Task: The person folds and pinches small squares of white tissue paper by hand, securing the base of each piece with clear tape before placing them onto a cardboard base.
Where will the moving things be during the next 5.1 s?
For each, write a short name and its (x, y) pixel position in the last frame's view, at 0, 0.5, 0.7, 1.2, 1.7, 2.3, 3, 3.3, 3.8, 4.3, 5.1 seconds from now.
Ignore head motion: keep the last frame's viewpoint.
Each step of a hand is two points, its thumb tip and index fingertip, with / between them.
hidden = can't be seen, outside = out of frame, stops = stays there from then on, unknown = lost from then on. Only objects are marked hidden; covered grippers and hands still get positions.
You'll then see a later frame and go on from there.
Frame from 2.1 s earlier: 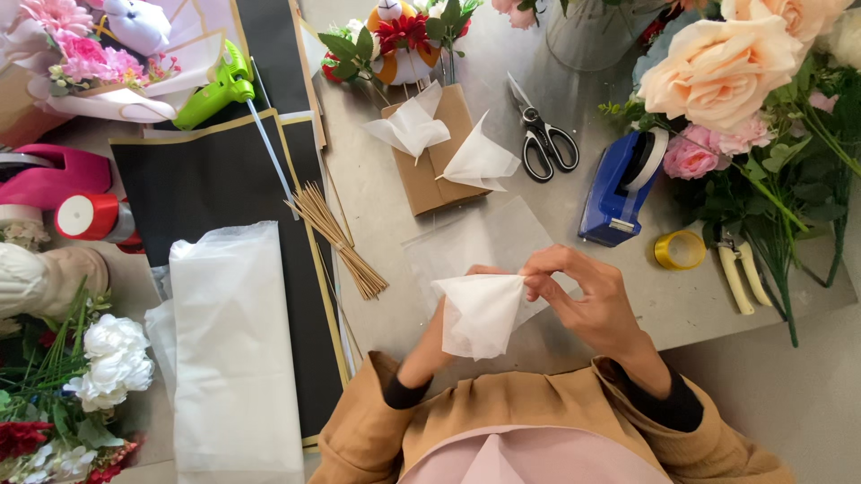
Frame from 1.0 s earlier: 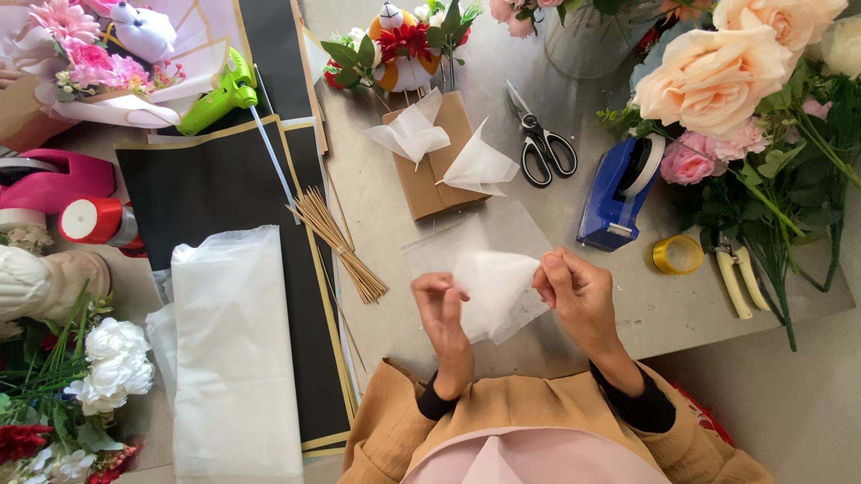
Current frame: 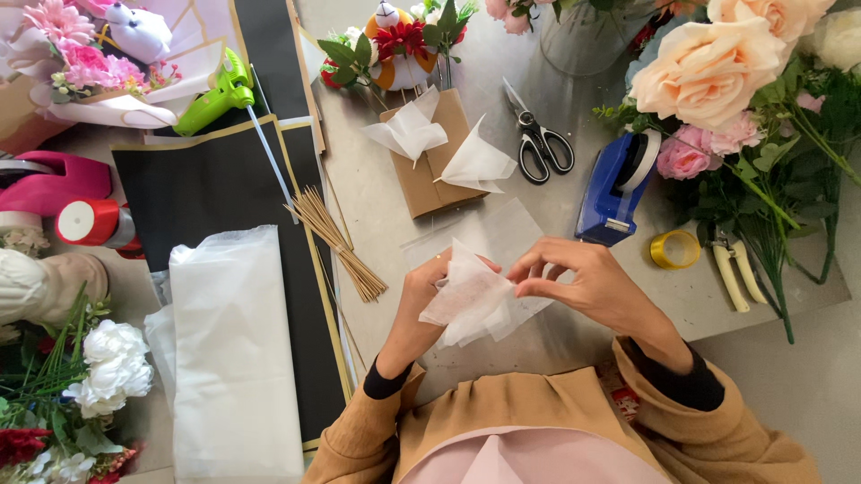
white tissue paper piece: (471, 296) (490, 241) (494, 229) (505, 254) (452, 141) (469, 127) stops
white tissue paper piece: hidden hidden hidden hidden (516, 250) (517, 258) (490, 280) (472, 288) (469, 290) (474, 258) (507, 273)
left hand: (498, 282)/(491, 275) (430, 237)/(448, 230) (442, 248)/(454, 238) (498, 293)/(498, 257) (448, 167)/(425, 154) (462, 276)/(453, 259) (440, 266)/(485, 254) (424, 282)/(473, 264) (478, 293)/(478, 273) (432, 268)/(461, 238) (533, 316)/(500, 259)
right hand: (512, 288)/(510, 280) (517, 278)/(519, 287) (519, 275)/(520, 282) (507, 285)/(498, 294) (495, 300)/(496, 281) (515, 291)/(517, 296) (467, 366)/(453, 312) (492, 319)/(467, 302) (491, 276)/(491, 248) (512, 292)/(507, 276) (521, 282)/(520, 277)

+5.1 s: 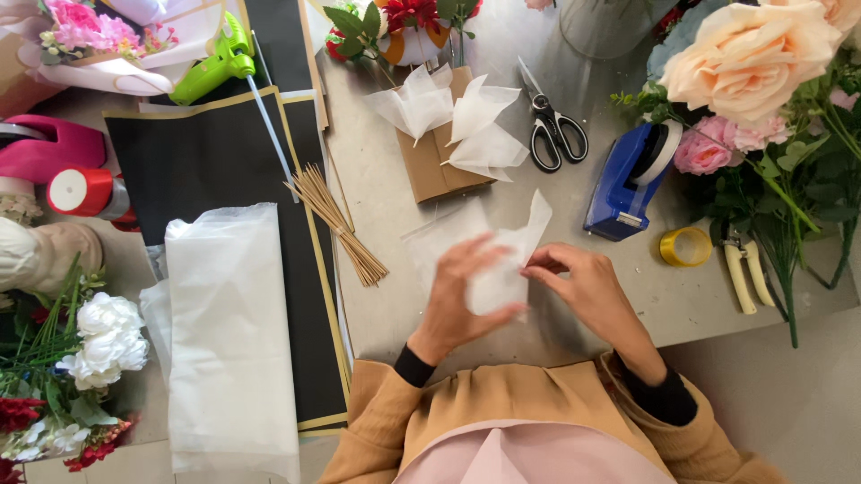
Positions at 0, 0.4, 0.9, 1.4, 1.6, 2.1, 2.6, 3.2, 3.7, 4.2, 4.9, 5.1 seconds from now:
white tissue paper piece: (511, 262) (521, 274) (521, 280) (511, 294) (506, 320) (544, 314) (513, 310) (492, 288) (490, 307) (490, 304) (480, 292) (483, 297)
left hand: (537, 308)/(505, 248) (551, 272)/(538, 227) (524, 277)/(527, 268) (556, 301)/(554, 229) (542, 291)/(559, 274) (488, 259)/(493, 225) (528, 284)/(528, 314) (497, 273)/(510, 297) (504, 275)/(509, 312) (501, 284)/(505, 313) (501, 282)/(494, 282) (508, 294)/(502, 289)
right hand: (525, 271)/(524, 267) (529, 283)/(530, 274) (550, 273)/(543, 272) (546, 271)/(544, 275) (555, 274)/(554, 278) (563, 269)/(557, 263) (541, 273)/(532, 281) (547, 271)/(548, 271) (520, 276)/(520, 281) (514, 289)/(515, 285) (511, 288)/(502, 283) (512, 285)/(516, 284)

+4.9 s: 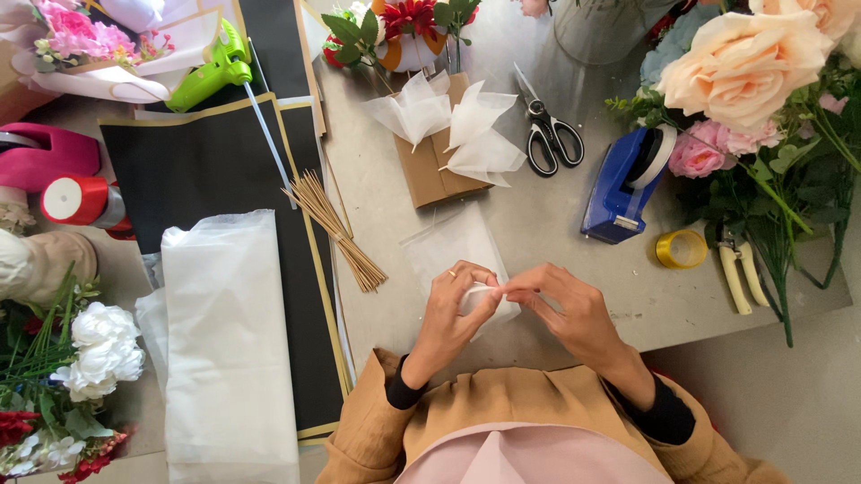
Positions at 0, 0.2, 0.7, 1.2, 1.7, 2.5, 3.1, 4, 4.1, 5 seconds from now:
white tissue paper piece: (482, 300) (484, 304) (483, 303) (491, 308) (440, 291) (460, 296) (483, 310) (495, 324) (496, 325) (483, 331)
strip of clear tape: hidden hidden hidden hidden hidden (628, 244) (609, 275) (506, 276) (503, 275) hidden
left hand: (502, 290)/(495, 290) (509, 302)/(502, 297) (500, 288)/(498, 283) (509, 301)/(509, 302) (456, 279)/(455, 279) (473, 278)/(474, 278) (491, 272)/(489, 273) (500, 282)/(500, 280) (497, 280)/(500, 278) (514, 309)/(487, 290)
right hand: (512, 295)/(503, 291) (513, 292)/(517, 292) (519, 286)/(517, 265) (517, 302)/(524, 301) (639, 213)/(630, 212) (626, 242)/(626, 250) (590, 275)/(591, 269) (508, 280)/(514, 283) (506, 281)/(512, 281) (515, 305)/(515, 299)

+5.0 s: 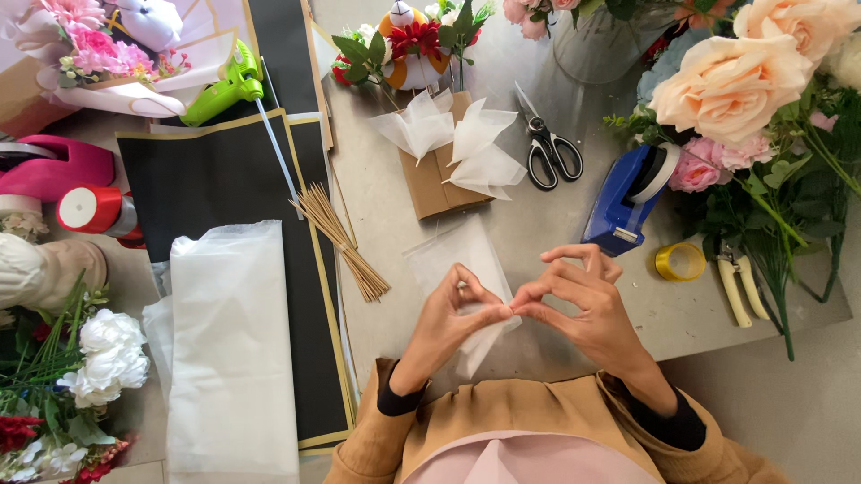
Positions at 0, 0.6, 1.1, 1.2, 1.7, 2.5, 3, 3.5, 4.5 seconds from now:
white tissue paper piece: (484, 339) (477, 356) (492, 339) (491, 331) (476, 363) (489, 348) (485, 296) (462, 285) (482, 240)
left hand: (515, 317)/(489, 299) (514, 332)/(516, 332) (522, 334)/(522, 295) (517, 315)/(511, 308) (517, 319)/(522, 338) (519, 324)/(522, 321) (489, 305)/(488, 292) (531, 282)/(489, 271) (480, 261)/(480, 271)
right hand: (516, 312)/(516, 306) (522, 330)/(518, 334) (523, 318)/(532, 317) (521, 312)/(527, 310) (523, 337)/(521, 340) (524, 322)/(525, 320) (537, 293)/(538, 293) (516, 280)/(514, 293) (508, 284)/(515, 294)

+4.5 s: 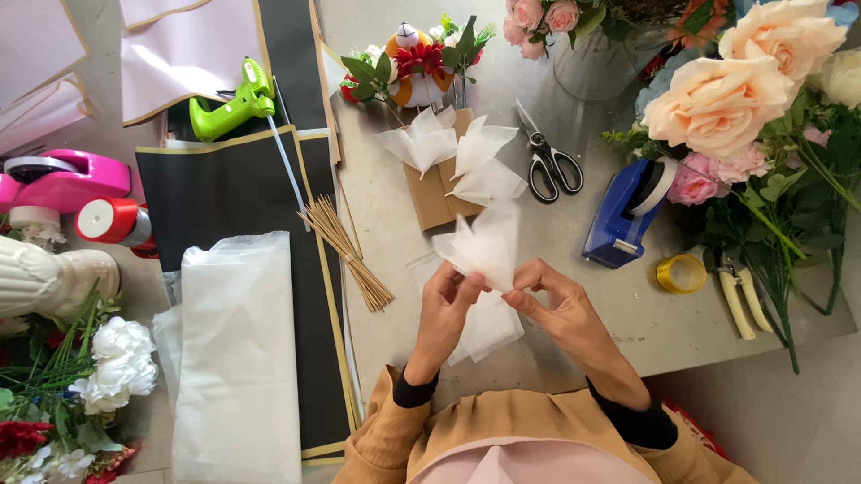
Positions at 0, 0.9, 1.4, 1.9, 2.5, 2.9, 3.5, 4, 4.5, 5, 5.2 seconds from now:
white tissue paper piece: (482, 250) (479, 242) (489, 242) (483, 237) (506, 248) (501, 235) (515, 149) (472, 179) (454, 211) stops
white tissue paper piece: hidden hidden hidden hidden hidden hidden (467, 291) (467, 291) (462, 288) (571, 255) (519, 260)
left hand: (480, 271)/(480, 281) (503, 268)/(493, 263) (512, 265)/(504, 267) (491, 257)/(494, 265) (520, 268)/(510, 260) (525, 251)/(496, 240) (443, 283)/(443, 272) (414, 300)/(414, 295) (443, 305)/(430, 306) (447, 315)/(437, 294) (475, 314)/(458, 288)
right hand: (507, 294)/(514, 303) (497, 297)/(500, 308) (498, 299)/(499, 314) (513, 287)/(486, 321) (499, 304)/(507, 300) (495, 285)/(499, 286) (487, 192)/(506, 193) (460, 186)/(476, 172) (463, 318)/(466, 314) (639, 279)/(655, 281) (555, 307)/(568, 308)

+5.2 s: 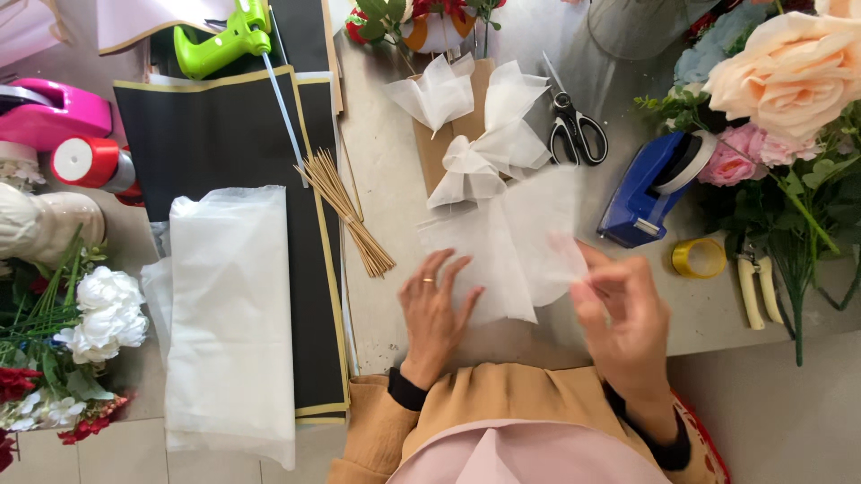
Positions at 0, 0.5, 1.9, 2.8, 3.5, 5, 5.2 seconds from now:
white tissue paper piece: (541, 235) (770, 217) (475, 286) (473, 267) (476, 264) (548, 303) (542, 302)
left hand: (482, 285)/(467, 258) (496, 296)/(492, 264) (433, 283)/(479, 265) (448, 262)/(469, 249) (463, 262)/(491, 269) (563, 310)/(565, 315) (557, 318)/(555, 312)
right hand: (574, 289)/(588, 290) (838, 250)/(834, 246) (506, 297)/(481, 290) (528, 285)/(533, 246) (492, 301)/(482, 295) (577, 294)/(580, 294) (573, 290)/(583, 293)

